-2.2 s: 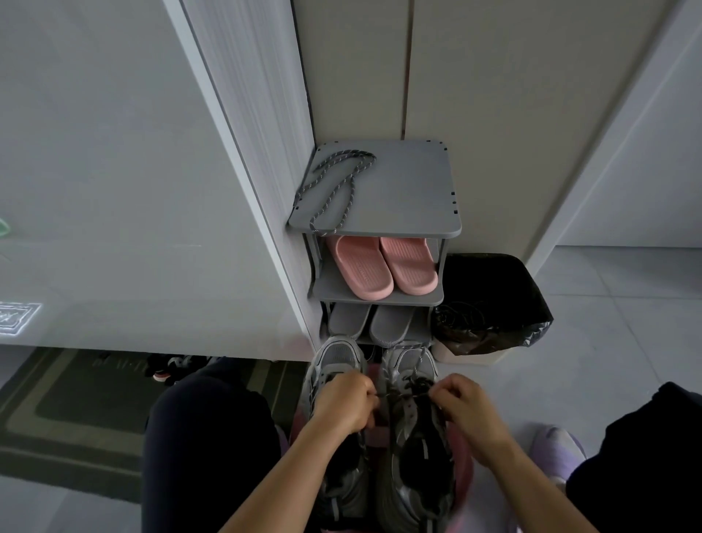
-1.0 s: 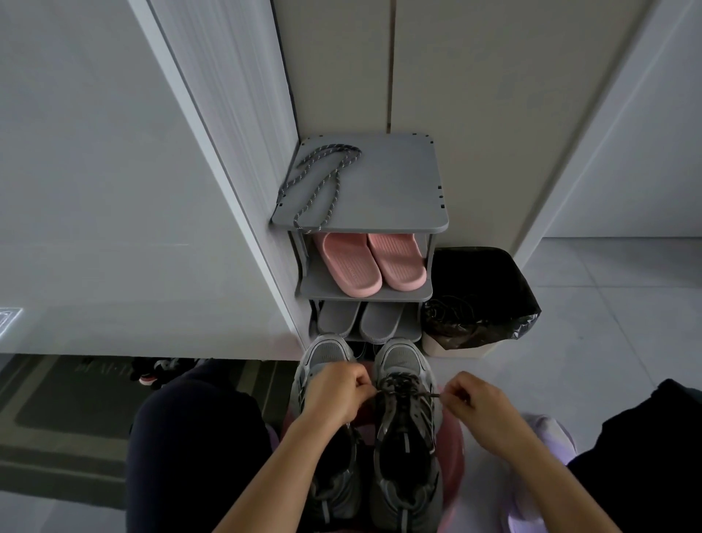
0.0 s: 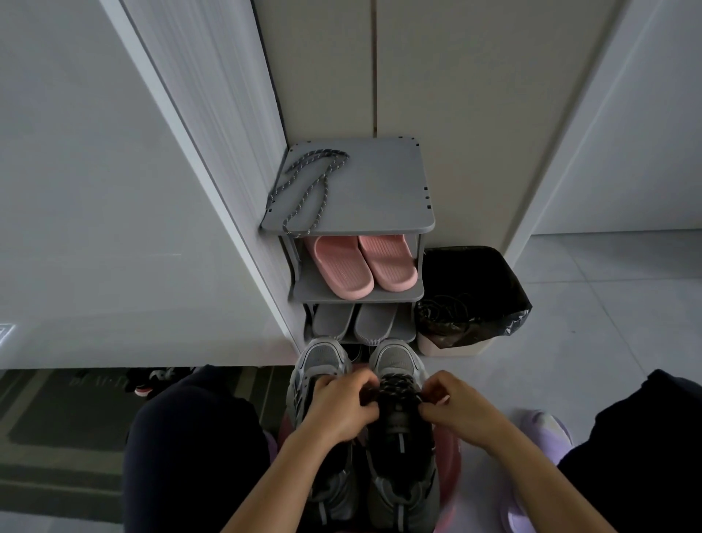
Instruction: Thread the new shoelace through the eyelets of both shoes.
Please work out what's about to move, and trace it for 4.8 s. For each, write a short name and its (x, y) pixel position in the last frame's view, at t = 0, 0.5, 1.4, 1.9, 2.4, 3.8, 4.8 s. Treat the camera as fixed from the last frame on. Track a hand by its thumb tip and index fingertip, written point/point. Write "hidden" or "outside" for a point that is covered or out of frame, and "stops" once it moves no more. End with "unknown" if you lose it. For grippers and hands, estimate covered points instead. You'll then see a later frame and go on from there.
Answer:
dark speckled shoelace: (398, 391) (410, 393) (418, 387) (414, 395) (409, 390) (396, 387) (390, 389)
left hand: (379, 396)/(378, 374) (387, 399)/(375, 377) (419, 390)/(420, 380) (399, 397)/(398, 388) (408, 402)/(410, 387) (380, 379)/(382, 369) (359, 389)/(363, 382)
right hand: (416, 407)/(420, 393) (448, 417)/(455, 423) (422, 402)/(424, 395) (433, 394)/(434, 398) (418, 395)/(422, 400) (399, 436)/(414, 379) (407, 431)/(412, 386)

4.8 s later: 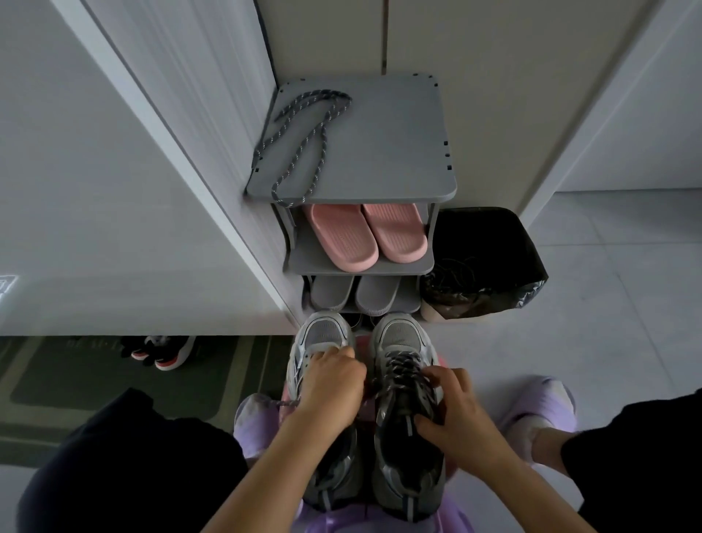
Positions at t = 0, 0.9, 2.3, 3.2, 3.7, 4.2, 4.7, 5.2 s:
left hand: (361, 372)/(365, 363) (360, 339)/(363, 348) (378, 377)/(381, 364) (370, 371)/(383, 364) (377, 368)/(385, 370) (375, 366)/(375, 368) (380, 366)/(375, 366) (397, 383)/(385, 360)
right hand: (413, 417)/(419, 368) (404, 411)/(411, 416) (388, 387)/(392, 400) (393, 399)/(386, 395) (395, 399)/(388, 392) (393, 399)/(387, 390) (394, 394)/(388, 387) (394, 387)/(394, 394)

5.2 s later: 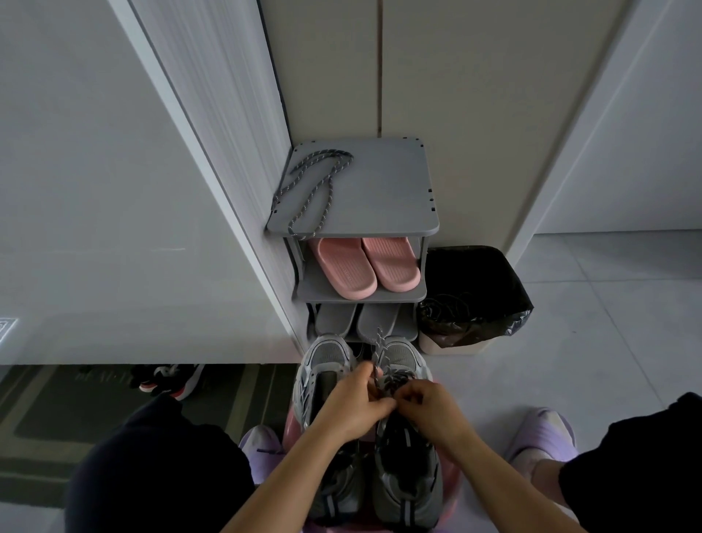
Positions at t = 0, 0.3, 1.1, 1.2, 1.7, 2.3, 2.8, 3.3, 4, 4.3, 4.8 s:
dark speckled shoelace: (389, 377) (394, 377) (402, 381) (399, 383) (408, 385) (415, 387) (419, 379) (411, 387) (406, 386) (406, 384) (387, 389)
left hand: (394, 395)/(384, 376) (404, 403)/(386, 374) (395, 398)/(389, 365) (395, 400)/(384, 366) (405, 418)/(378, 388) (380, 372)/(389, 372) (435, 451)/(434, 459) (429, 439)/(412, 424) (414, 439)/(412, 421) (402, 398)/(400, 400) (300, 369)/(302, 352)
right hand: (392, 401)/(392, 406) (400, 398)/(399, 399) (414, 391)/(413, 376) (411, 390)/(412, 383) (428, 390)/(441, 400) (428, 394)/(434, 401) (442, 354)/(446, 356) (414, 415)/(420, 417) (415, 403)/(421, 413) (407, 415)/(420, 410) (408, 415)/(416, 399)

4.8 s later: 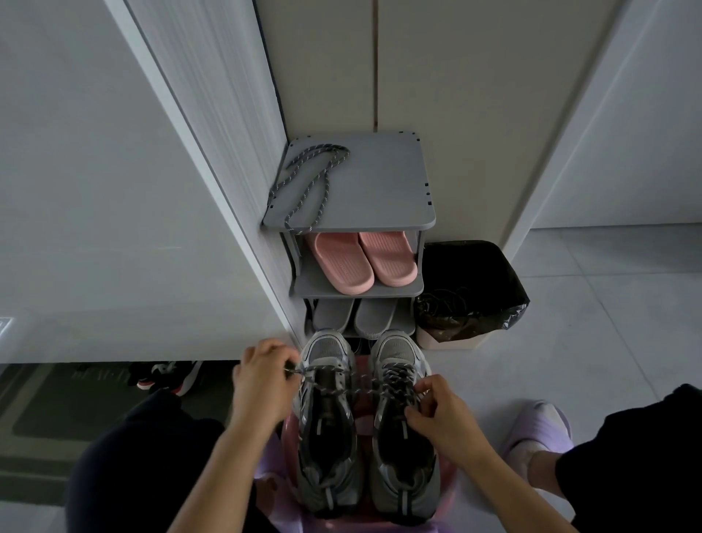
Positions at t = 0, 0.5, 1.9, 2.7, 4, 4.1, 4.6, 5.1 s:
dark speckled shoelace: (385, 382) (401, 383) (383, 372) (389, 377) (387, 375) (388, 375) (393, 378) (413, 376)
left hand: (298, 364)/(300, 347) (385, 394)/(388, 366) (311, 332)/(315, 345) (369, 374)/(378, 379) (378, 383)/(374, 386) (380, 387)/(376, 389) (388, 394)/(373, 380) (401, 404)/(372, 388)
right hand: (406, 408)/(413, 392) (410, 408)/(417, 396) (389, 396)/(386, 388) (383, 400)/(377, 395) (387, 403)/(383, 401) (391, 400)/(382, 399) (403, 397)/(405, 402) (459, 372)/(460, 366)

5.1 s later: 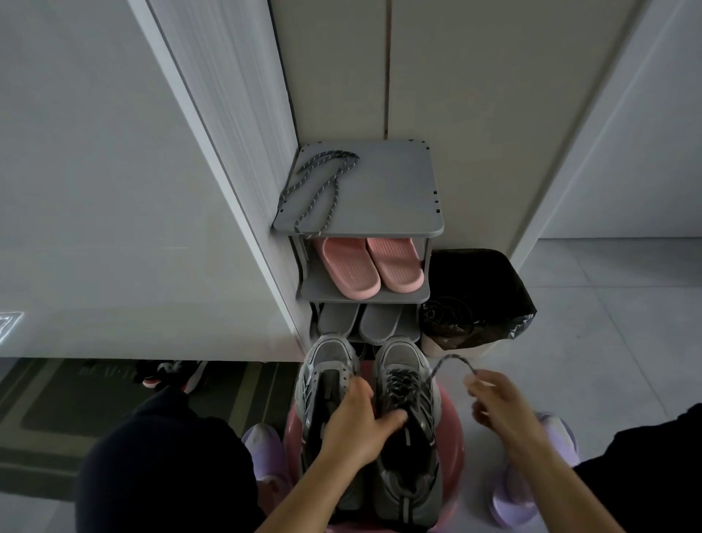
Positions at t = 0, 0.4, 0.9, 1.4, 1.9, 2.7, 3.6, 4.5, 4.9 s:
dark speckled shoelace: (417, 382) (399, 390) (403, 399) (404, 394) (404, 393) (399, 397) stops
left hand: (405, 410)/(376, 393) (390, 404)/(383, 403) (373, 404)/(368, 410) (400, 408)/(388, 382) (397, 396)/(381, 387) (383, 373)/(382, 370) (384, 385)/(387, 380) (389, 391)/(389, 388) (387, 389)/(384, 390)
right hand: (463, 380)/(465, 374) (417, 399)/(389, 375) (431, 406)/(434, 405) (405, 420)/(420, 406) (409, 410)/(427, 413) (408, 381)/(409, 382) (411, 394)/(412, 393) (413, 401)/(413, 399) (417, 401)/(419, 398)

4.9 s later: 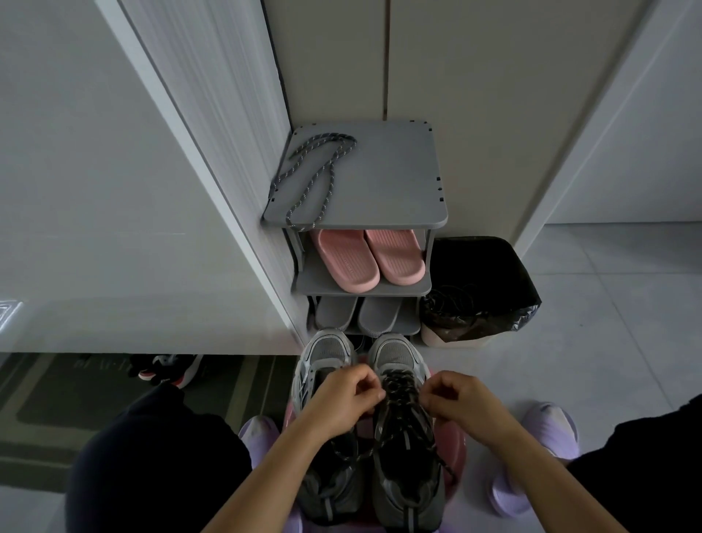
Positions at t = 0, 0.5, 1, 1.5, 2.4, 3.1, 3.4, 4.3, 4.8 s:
gray sneaker: (406, 432) (407, 433) (406, 436) (406, 437) (407, 427) (418, 374) (407, 392) (402, 404) (401, 406)
dark speckled shoelace: (401, 399) (404, 401) (404, 402) (406, 400) (411, 389) (429, 389) (416, 391) (401, 368) (401, 369)
left hand: (386, 389)/(383, 390) (396, 394)/(387, 382) (382, 407)/(387, 393) (388, 414)/(398, 389) (411, 423)/(411, 407) (399, 403)/(394, 382) (382, 404)/(385, 407) (378, 375)/(378, 365) (376, 371)/(382, 375)
right hand: (418, 400)/(420, 397) (415, 404)/(421, 402) (423, 412)/(430, 413) (419, 413)/(430, 414) (419, 400)/(386, 405) (465, 389)/(402, 376) unknown

